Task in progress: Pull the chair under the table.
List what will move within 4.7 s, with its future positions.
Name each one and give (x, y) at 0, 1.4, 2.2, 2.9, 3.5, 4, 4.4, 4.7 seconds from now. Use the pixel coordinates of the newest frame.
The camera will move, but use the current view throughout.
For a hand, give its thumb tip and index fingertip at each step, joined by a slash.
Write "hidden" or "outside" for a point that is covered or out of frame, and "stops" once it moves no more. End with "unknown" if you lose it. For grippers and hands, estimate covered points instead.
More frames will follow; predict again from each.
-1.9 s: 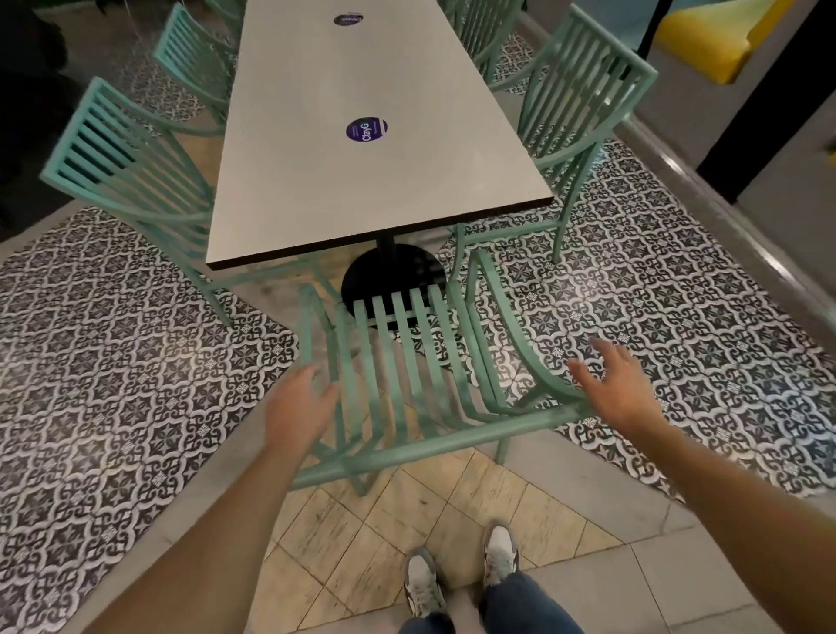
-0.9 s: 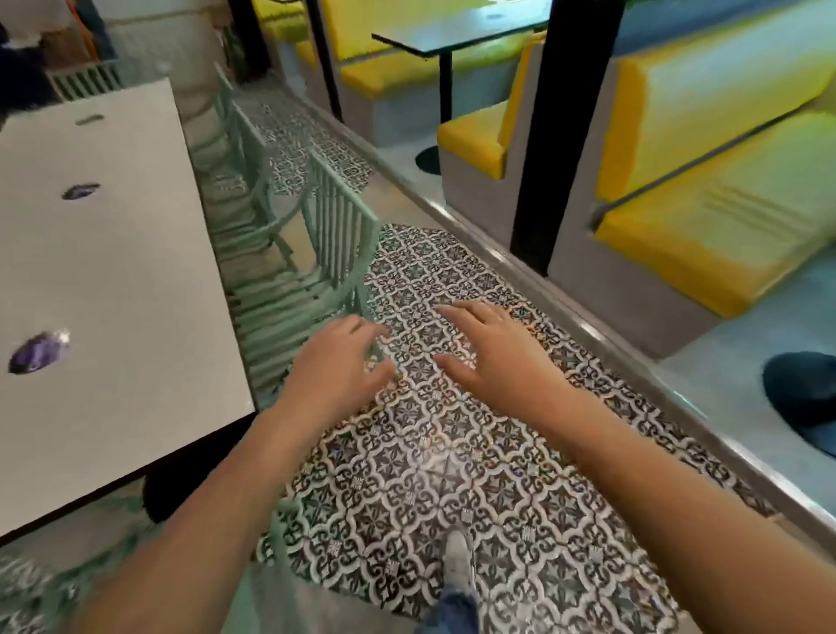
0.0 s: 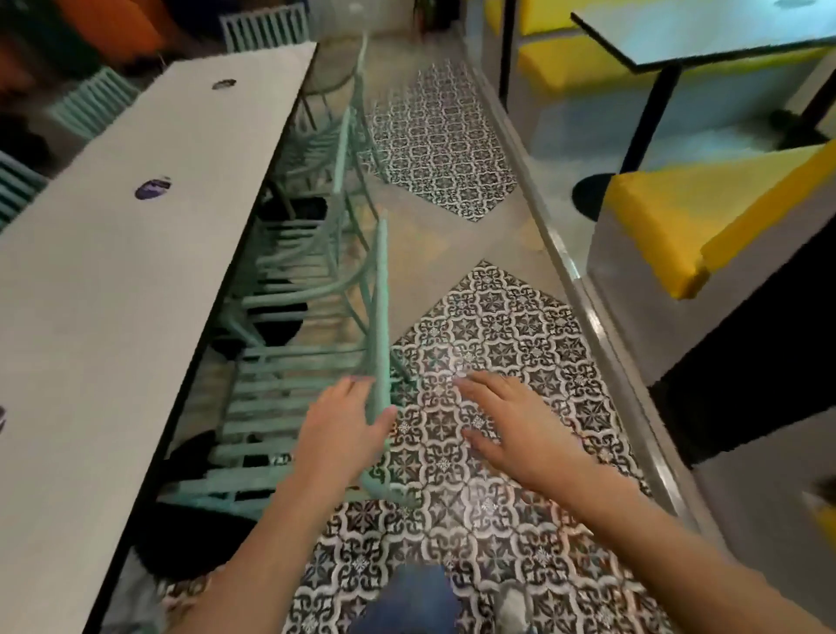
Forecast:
mint green slatted armchair: (313, 399) (330, 379) (307, 439) (300, 452) (275, 460) (276, 467) (278, 474) (276, 476)
left hand: (397, 401)/(373, 374) (385, 335)/(381, 354) (367, 404)/(360, 419) (329, 532)/(343, 525) (279, 529)/(293, 525) (264, 544)/(275, 544) (260, 557)/(270, 558) (259, 560)/(273, 573)
right hand: (459, 428)/(452, 371) (383, 257)/(370, 277) (372, 311)/(363, 327) (344, 294)/(350, 304) (311, 307)/(313, 310) (301, 307)/(303, 307) (301, 314)/(305, 315) (303, 315)/(304, 313)

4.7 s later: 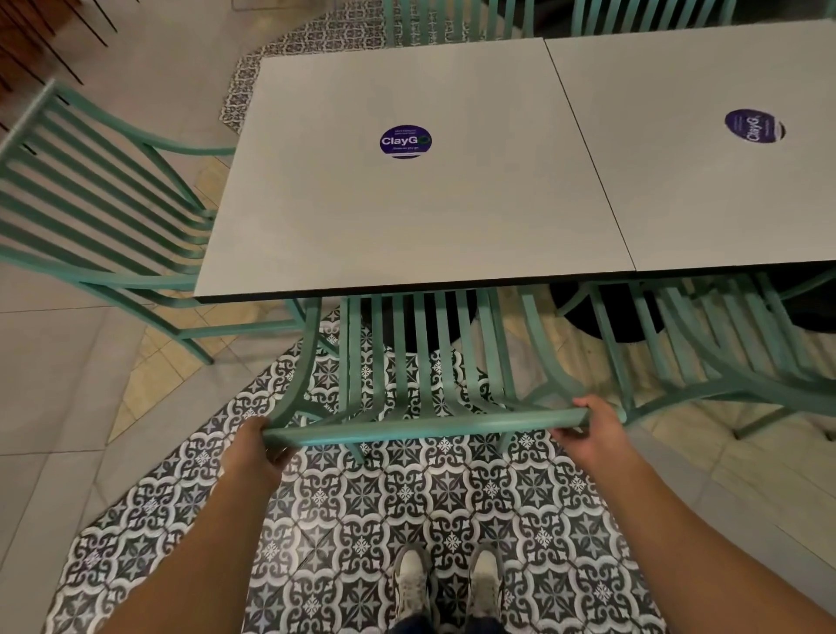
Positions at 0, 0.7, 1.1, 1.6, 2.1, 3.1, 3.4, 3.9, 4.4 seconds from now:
mint green slatted armchair: (421, 369) (401, 359) stops
left hand: (278, 419)/(274, 430) (375, 417)/(390, 442) (584, 444)/(575, 467) outside outside outside outside outside outside
right hand: (566, 402)/(570, 403) (630, 415)/(613, 423) outside/(797, 561) outside outside outside outside outside outside

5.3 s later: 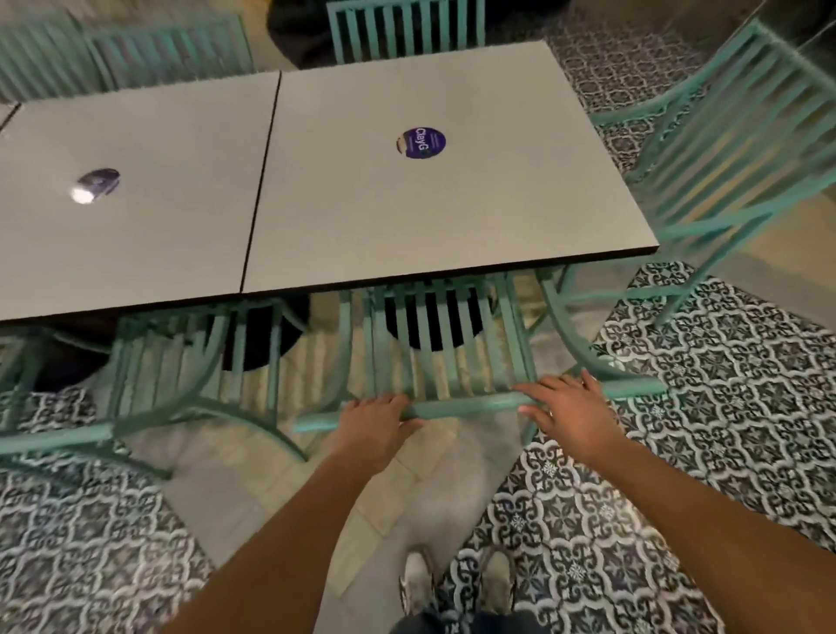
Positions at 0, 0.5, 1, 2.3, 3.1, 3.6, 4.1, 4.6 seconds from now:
mint green slatted armchair: (464, 359) (459, 357) (453, 354) outside stops
mint green slatted armchair: (718, 170) (718, 170) (718, 170) (718, 170) (718, 170) (718, 170) (686, 156) (672, 165)

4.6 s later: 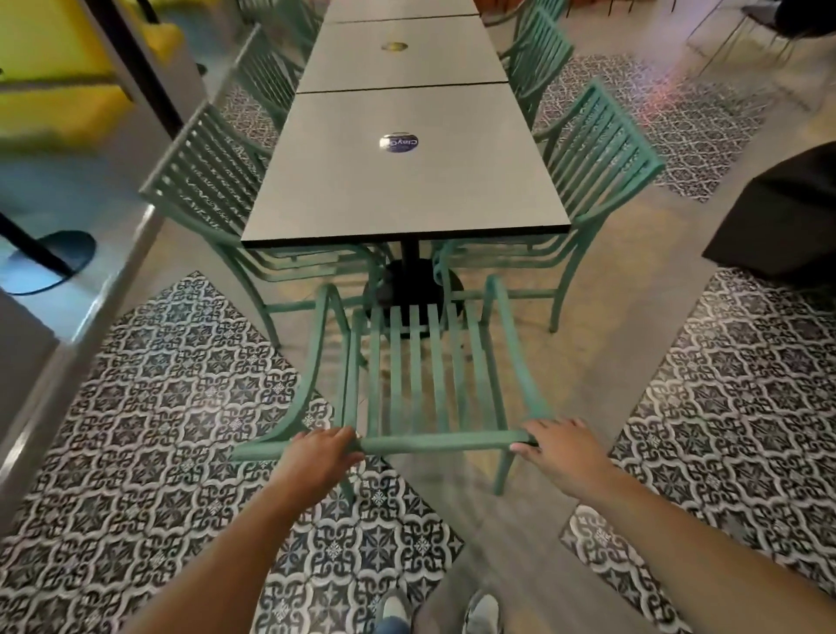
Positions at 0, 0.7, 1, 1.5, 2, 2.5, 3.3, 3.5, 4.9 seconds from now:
mint green slatted armchair: (415, 386) (412, 386) (408, 388) (407, 389) (406, 387) (402, 390) (425, 370) stops
mint green slatted armchair: (581, 183) (581, 183) (581, 183) (581, 183) (581, 183) (581, 183) (581, 183) (581, 183) (561, 166)
left hand: (366, 451)/(356, 451) (362, 453)/(349, 453) (357, 457)/(344, 454) (350, 459)/(338, 458) (351, 459)/(339, 456) (382, 427)/(372, 421) (704, 320)/(681, 305) (721, 270)/(698, 262) (633, 106)/(616, 104)
right hand: (502, 437)/(516, 423) (514, 443)/(513, 426) (510, 445)/(508, 425) (503, 447)/(504, 430) (495, 443)/(505, 433) (501, 426)/(517, 407) (750, 316)/(751, 302) (757, 270)/(756, 256) (642, 86)/(621, 83)

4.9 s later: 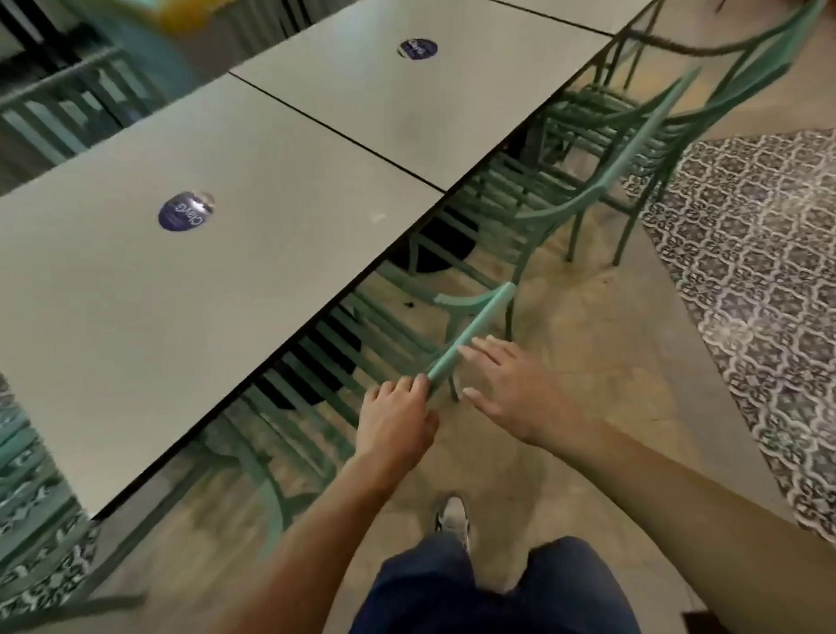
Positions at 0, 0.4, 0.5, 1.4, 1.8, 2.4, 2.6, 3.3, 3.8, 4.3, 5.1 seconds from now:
mint green slatted armchair: (366, 379) (359, 392) (360, 387) (357, 383) (262, 418) (262, 418) (262, 418) (262, 418) (262, 418) hidden hidden
mint green slatted armchair: (568, 190) (568, 190) (568, 190) (568, 190) (568, 190) (568, 190) (568, 190) (547, 182) (517, 207) stops
mint green slatted armchair: (679, 105) (679, 105) (679, 105) (679, 105) (679, 105) (679, 105) (679, 105) (679, 105) (679, 105) (679, 105) (750, 27)
left hand: (436, 405)/(428, 372) (397, 426)/(386, 424) (385, 438)/(376, 436) (412, 404)/(401, 409) (566, 268)/(544, 269) (636, 150)/(625, 182) (613, 144)/(614, 167) (593, 164)/(588, 180) (672, 129)/(659, 156) (788, 63)/(778, 92) (757, 63)/(744, 78)
right hand: (463, 389)/(461, 345) (467, 354)/(447, 336) (466, 349)/(448, 339) (508, 320)/(494, 295) (660, 236)/(652, 219) (725, 118)/(715, 125) (707, 82)/(693, 107) (658, 89)/(651, 104) (744, 81)/(727, 104) outside outside/(799, 10)

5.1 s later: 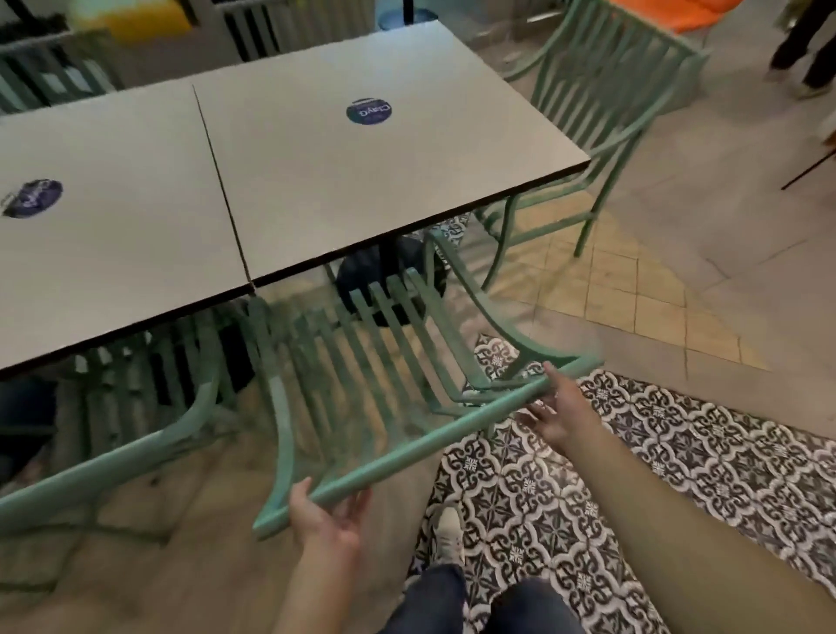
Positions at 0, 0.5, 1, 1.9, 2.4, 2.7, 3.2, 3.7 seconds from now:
mint green slatted armchair: (385, 386) (411, 383) (474, 345) (461, 302) (457, 299) stops
left hand: (319, 472)/(331, 470) (355, 478)/(353, 479) (440, 403)/(437, 406) (419, 335)/(411, 345) (414, 327)/(403, 343) stops
right hand: (537, 365)/(529, 379) (544, 369)/(551, 371) (614, 328)/(622, 329) (576, 265)/(578, 271) (569, 260)/(572, 266) stops

